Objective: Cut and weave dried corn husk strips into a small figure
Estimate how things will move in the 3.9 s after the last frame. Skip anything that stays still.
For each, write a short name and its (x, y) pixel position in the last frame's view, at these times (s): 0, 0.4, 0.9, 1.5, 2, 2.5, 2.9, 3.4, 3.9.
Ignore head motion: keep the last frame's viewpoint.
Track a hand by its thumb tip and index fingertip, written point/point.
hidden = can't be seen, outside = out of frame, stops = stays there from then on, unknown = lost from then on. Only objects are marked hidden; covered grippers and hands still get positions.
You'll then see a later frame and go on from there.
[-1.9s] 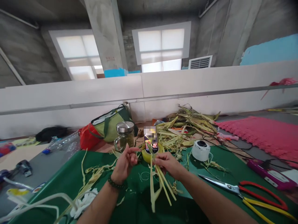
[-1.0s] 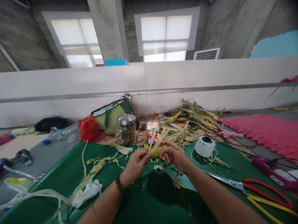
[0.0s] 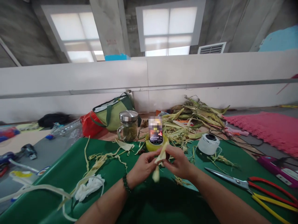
corn husk strips woven piece: (161, 158) (156, 156) (151, 152) (157, 156) (158, 155) (159, 158) (155, 155) (150, 150) (149, 151)
left hand: (162, 156)/(164, 157) (163, 160)/(163, 162) (152, 145)/(150, 145) (162, 155)/(160, 158) (162, 152)/(164, 159) (164, 156)/(164, 159) (159, 152)/(158, 155) (154, 147)/(153, 148) (155, 148)/(154, 152)
right hand: (162, 157)/(159, 156) (162, 150)/(159, 146) (162, 159)/(155, 160) (161, 156)/(160, 158) (162, 147)/(162, 153) (163, 146)/(160, 149) (160, 154)/(160, 151) (171, 136)/(170, 139) (173, 138)/(177, 144)

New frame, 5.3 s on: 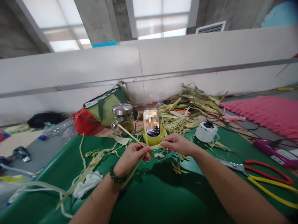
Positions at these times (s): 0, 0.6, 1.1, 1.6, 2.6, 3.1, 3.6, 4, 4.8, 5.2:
corn husk strips woven piece: (149, 149) (151, 151) (154, 146) (155, 148) (151, 147) (144, 143) (146, 145) (153, 150) (154, 153) (154, 153)
left hand: (154, 146)/(151, 159) (156, 151)/(156, 161) (157, 143)/(160, 147) (160, 146)/(160, 155) (155, 145)/(153, 147) (146, 138)/(144, 140) (152, 143)/(149, 146) (157, 148)/(154, 152) (157, 152)/(157, 158) (157, 152)/(157, 158)
right hand: (159, 143)/(167, 151) (163, 135)/(166, 136) (156, 140)/(157, 145) (156, 138)/(160, 146) (154, 150)/(157, 154) (156, 148)/(157, 152) (155, 148)/(157, 148) (157, 156)/(162, 163) (161, 156)/(162, 161) (161, 153)/(163, 158)

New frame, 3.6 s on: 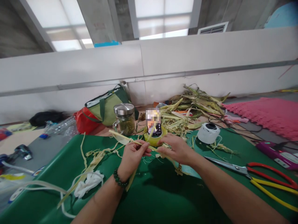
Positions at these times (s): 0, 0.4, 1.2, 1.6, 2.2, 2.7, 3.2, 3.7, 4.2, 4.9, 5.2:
corn husk strips woven piece: (147, 146) (155, 150) (156, 153) (156, 153) (155, 151) (153, 151) (151, 149) (151, 150) (151, 151) (153, 151) (153, 152)
left hand: (154, 143)/(150, 146) (159, 149)/(156, 152) (159, 153)/(159, 158) (159, 153)/(158, 159) (160, 152)/(159, 156) (158, 143)/(159, 158) (157, 143)/(161, 150) (159, 145)/(162, 150) (159, 148)/(162, 149) stops
right hand: (157, 149)/(159, 149) (158, 157)/(164, 164) (163, 157)/(164, 162) (163, 154)/(164, 159) (157, 153)/(160, 149) (157, 157)/(157, 159) (155, 153)/(154, 153) (155, 155)/(153, 155) stops

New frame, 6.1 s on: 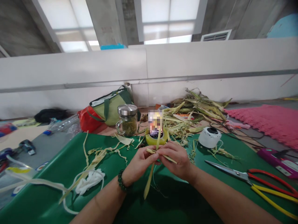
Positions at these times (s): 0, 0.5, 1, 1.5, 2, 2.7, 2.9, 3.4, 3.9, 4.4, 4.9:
left hand: (161, 154)/(166, 149) (160, 147)/(162, 146) (160, 151)/(163, 150) (162, 153)/(162, 159) (161, 151)/(161, 156) (161, 149)/(161, 150) (160, 149)/(160, 149) (163, 153)/(164, 155) (161, 152)/(161, 156) (160, 153)/(158, 157) (164, 157)/(166, 161)
right hand: (159, 154)/(156, 155) (160, 153)/(157, 154) (158, 152)/(159, 156) (165, 143)/(165, 145) (167, 139)/(168, 140) (153, 164)/(148, 164) (156, 153)/(155, 154) (159, 148)/(161, 152) (159, 145)/(161, 149) (163, 155)/(158, 159) (160, 150)/(161, 147)

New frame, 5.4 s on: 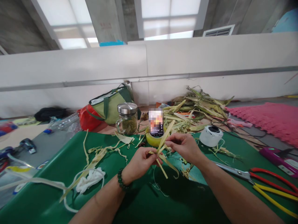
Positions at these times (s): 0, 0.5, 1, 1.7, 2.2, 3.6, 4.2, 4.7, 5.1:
corn husk strips woven piece: (157, 152) (157, 152) (158, 153) (157, 153) (154, 151) (159, 154) (162, 158) stops
left hand: (165, 154)/(164, 160) (163, 154)/(163, 159) (166, 155)/(166, 160) (164, 155)/(163, 158) (161, 152)/(158, 153) (165, 160)/(166, 162) (167, 163)/(167, 164) stops
right hand: (165, 142)/(165, 144) (173, 135)/(171, 137) (160, 147)/(161, 149) (163, 147)/(164, 147) (166, 151)/(157, 157) (158, 151)/(162, 155) (168, 142)/(160, 133) (166, 142)/(159, 133) (164, 141)/(157, 133)

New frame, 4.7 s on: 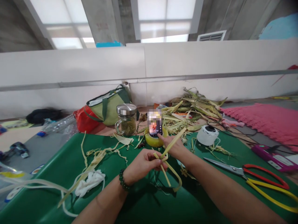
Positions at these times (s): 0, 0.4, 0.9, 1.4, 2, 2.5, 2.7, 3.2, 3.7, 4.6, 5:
corn husk strips woven piece: (162, 158) (162, 158) (163, 158) (163, 159) (163, 157) (162, 158) (163, 158) (161, 157) (160, 153) (158, 152) (154, 151)
left hand: (168, 161)/(168, 162) (168, 162)/(169, 163) (168, 163)/(168, 163) (168, 162)/(167, 163) (168, 161)/(167, 163) (168, 161)/(167, 163) (168, 161)/(167, 163) (167, 160)/(167, 161) (165, 155)/(164, 156) (163, 153)/(162, 155) (158, 149)/(156, 152)
right hand: (165, 142)/(158, 134) (163, 142)/(156, 134) (162, 141)/(155, 134) (161, 140)/(158, 140) (163, 141)/(158, 141) (163, 141)/(159, 142) (164, 141)/(159, 141) (166, 139)/(160, 137) (165, 146)/(165, 149) (162, 146)/(164, 149) (165, 153)/(158, 157)

